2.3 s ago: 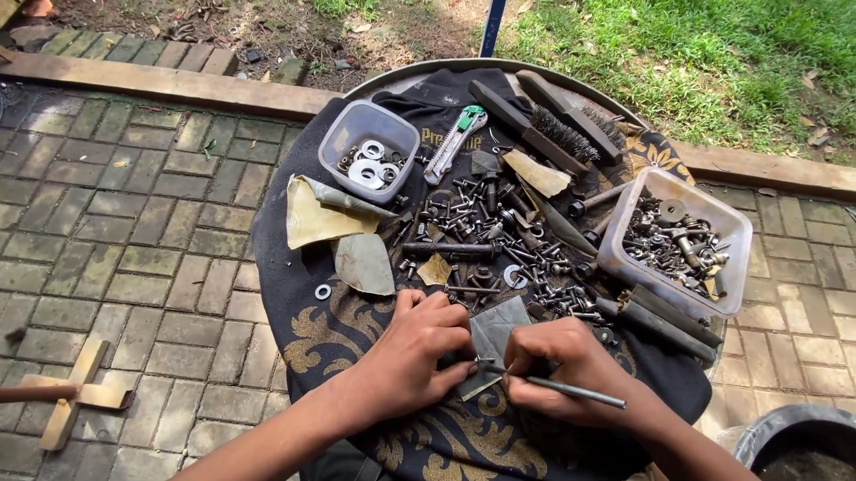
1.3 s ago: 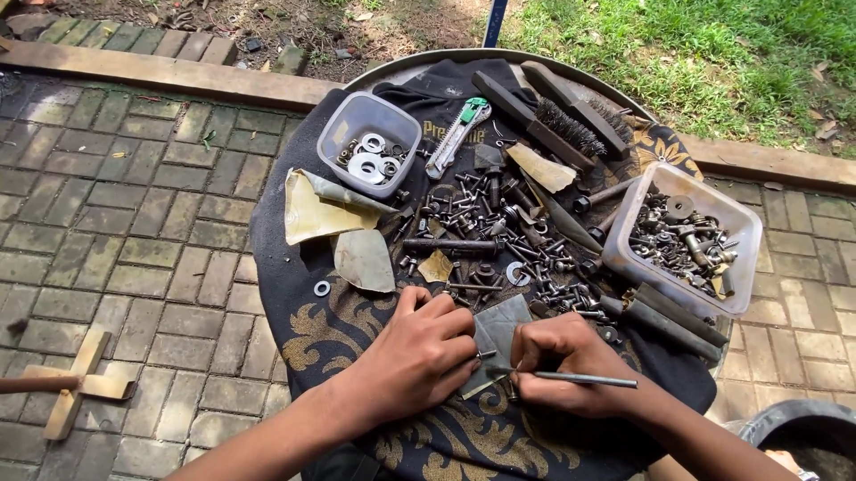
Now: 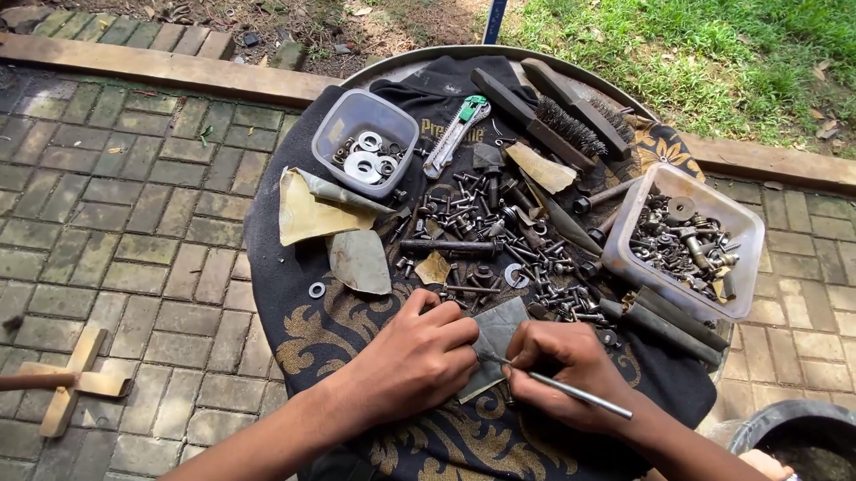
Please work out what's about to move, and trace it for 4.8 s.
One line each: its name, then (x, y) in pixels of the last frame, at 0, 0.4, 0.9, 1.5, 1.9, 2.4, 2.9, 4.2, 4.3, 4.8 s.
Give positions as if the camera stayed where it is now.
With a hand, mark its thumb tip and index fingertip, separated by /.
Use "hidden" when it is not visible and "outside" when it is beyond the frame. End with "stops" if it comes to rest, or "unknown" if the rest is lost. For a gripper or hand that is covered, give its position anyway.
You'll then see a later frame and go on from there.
thin metal-handled wire brush: (556, 385) (565, 382) (571, 372) (563, 399) (561, 396) (570, 404) (564, 379) (565, 372) (562, 380) (553, 367)
left hand: (472, 360)/(450, 366) (474, 362)/(452, 370) (469, 362)/(462, 357) (472, 363)/(463, 357) (472, 364)/(461, 358) (476, 363)/(460, 357) (474, 363)/(460, 359) (470, 357)/(472, 348) (470, 356)/(470, 345) (470, 345)/(468, 336)
right hand: (509, 377)/(532, 378) (520, 385)/(549, 380) (519, 367)/(544, 368) (514, 393)/(543, 390) (514, 394)/(541, 389) (515, 389)/(537, 388) (515, 371)/(541, 372) (513, 364)/(532, 366) (513, 376)/(533, 375) (509, 361)/(528, 368)

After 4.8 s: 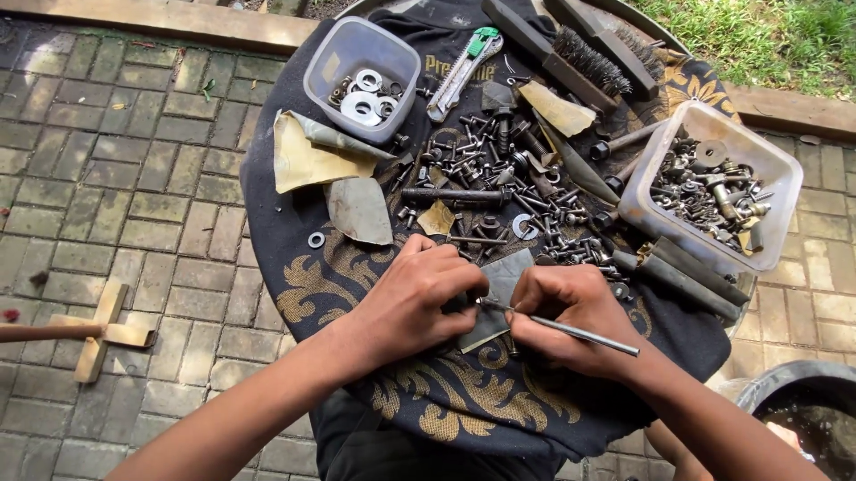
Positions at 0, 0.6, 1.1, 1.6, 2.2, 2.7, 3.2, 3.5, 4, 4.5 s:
thin metal-handled wire brush: (560, 327) (566, 315) (568, 320) (572, 324) (553, 338) (548, 352) (544, 365) (540, 364) (549, 353) (549, 342)
left hand: (473, 305)/(471, 296) (468, 305)/(471, 294) (465, 304)/(467, 293) (457, 313)/(460, 298) (455, 312)/(452, 292) (461, 314)/(457, 294) (462, 310)/(452, 296) (460, 310)/(453, 296) (460, 307)/(460, 295) (459, 309)/(460, 297)
right hand: (514, 321)/(533, 329) (510, 318)/(536, 317) (518, 323)/(542, 313) (510, 322)/(539, 318) (508, 319)/(519, 313) (497, 329)/(520, 325) (493, 334)/(520, 333) (490, 338)/(514, 335) (499, 324)/(518, 324) (498, 328)/(520, 323)

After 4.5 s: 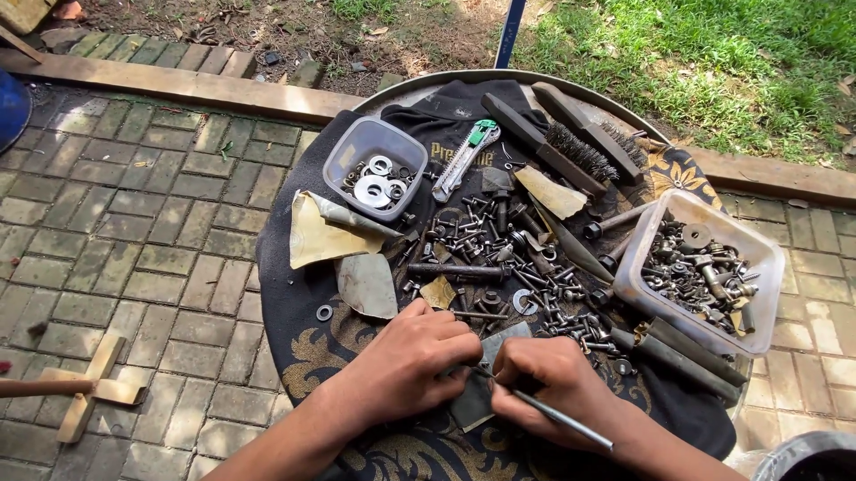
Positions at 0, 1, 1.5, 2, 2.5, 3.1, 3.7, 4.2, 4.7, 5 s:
thin metal-handled wire brush: (544, 409) (544, 410) (548, 413) (542, 409) (543, 421) (548, 393) (549, 405) (564, 419) (565, 393) (559, 400)
left hand: (459, 373)/(459, 362) (462, 372)/(466, 357) (468, 372)/(465, 356) (463, 371)/(468, 356) (463, 371)/(466, 354) (476, 374)/(461, 360) (474, 372)/(459, 358) (476, 375)/(458, 365) (472, 376)/(462, 365) (485, 380)/(465, 366)
right hand: (496, 393)/(516, 390) (494, 392)/(515, 389) (495, 377)/(519, 383) (492, 388)/(510, 389) (494, 407)/(515, 404) (498, 378)/(512, 381) (498, 391)/(518, 393) (508, 406)/(530, 406) (508, 385)/(529, 389) (504, 390)/(528, 394)

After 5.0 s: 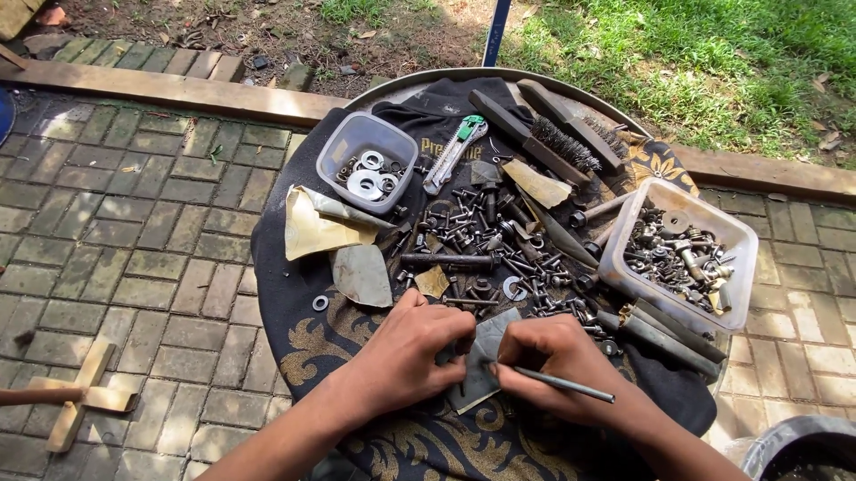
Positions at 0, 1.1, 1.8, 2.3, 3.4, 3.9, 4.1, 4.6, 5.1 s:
thin metal-handled wire brush: (548, 379) (567, 388) (552, 364) (452, 399) (349, 383) (321, 362) (319, 374) (310, 361) (312, 357)
black cloth: (280, 285) (280, 285) (280, 285) (280, 285) (264, 347) (222, 368) (230, 364) (253, 354) (259, 362)
left hand: (478, 364)/(459, 350) (463, 349)/(469, 307) (418, 297)/(419, 292) (297, 313)/(293, 288) (279, 431)/(288, 402) (273, 437)/(277, 392) (287, 403)/(288, 396) (308, 406)/(306, 395) (299, 399)/(306, 406)
right hand: (496, 372)/(519, 375) (509, 370)/(516, 360) (505, 357)/(502, 342) (408, 399)/(407, 389) (321, 404)/(326, 402) (291, 403)/(320, 393) (289, 412)/(306, 402) (289, 400)/(303, 389) (285, 403)/(305, 390)

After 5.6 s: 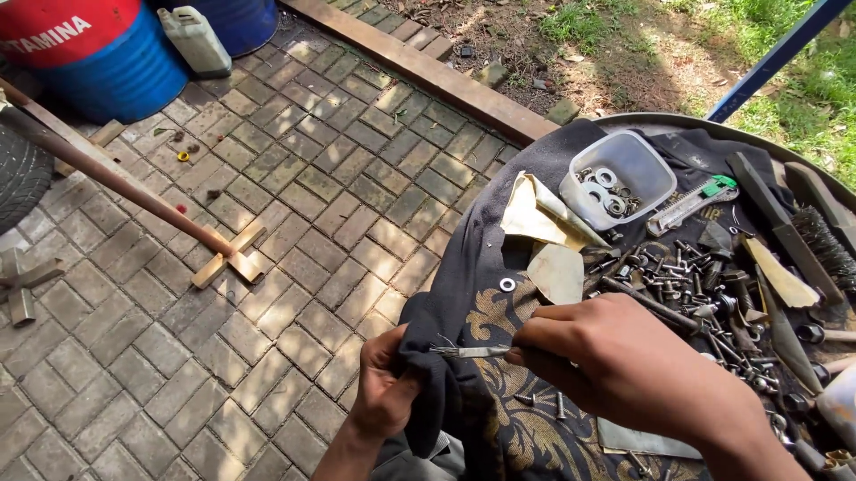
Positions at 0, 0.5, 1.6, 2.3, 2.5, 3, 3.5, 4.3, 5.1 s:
thin metal-handled wire brush: (524, 353) (518, 344) (507, 325) (512, 342) (509, 339) (498, 347) (511, 337) (566, 269) (531, 319)
left hand: (430, 371)/(435, 363) (434, 360)/(437, 344) (430, 338)/(437, 326) (435, 378)/(443, 315) (418, 336)/(446, 328) (402, 335)/(432, 328) (406, 331)/(435, 328) (399, 348)/(427, 343) (397, 344)/(435, 329)
right hand: (520, 360)/(549, 365) (505, 345)/(547, 365) (499, 337)/(517, 339) (509, 354)/(526, 361) (506, 341)/(508, 338) (503, 363)/(487, 335) (503, 342)/(519, 354) (561, 269)/(567, 279) (529, 331)/(534, 331)

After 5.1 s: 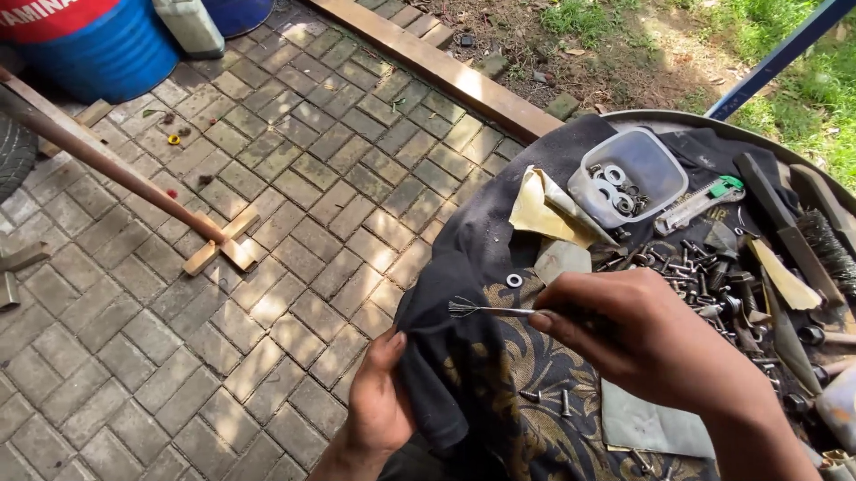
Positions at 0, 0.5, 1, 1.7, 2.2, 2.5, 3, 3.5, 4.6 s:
thin metal-handled wire brush: (542, 314) (539, 322) (532, 320) (529, 335) (525, 339) (525, 338) (541, 353) (789, 288) (816, 398)
black cloth: (448, 301) (461, 301) (461, 292) (457, 300) (454, 300) (455, 298) (466, 300) (431, 289) (482, 259)
left hand: (402, 337)/(440, 323) (451, 351)/(457, 339) (460, 339)/(461, 323) (458, 362)/(450, 339) (447, 355)/(448, 342) (453, 349)/(444, 335) (470, 363)/(468, 355) (402, 335)/(405, 315) (645, 373)/(670, 351)
right hand: (539, 327)/(544, 326) (524, 335)/(536, 341) (524, 327)/(538, 332) (521, 345)/(539, 348) (516, 350)/(535, 354) (515, 347)/(523, 348) (540, 361)/(577, 366) (755, 297)/(795, 268) (765, 364)/(767, 369)

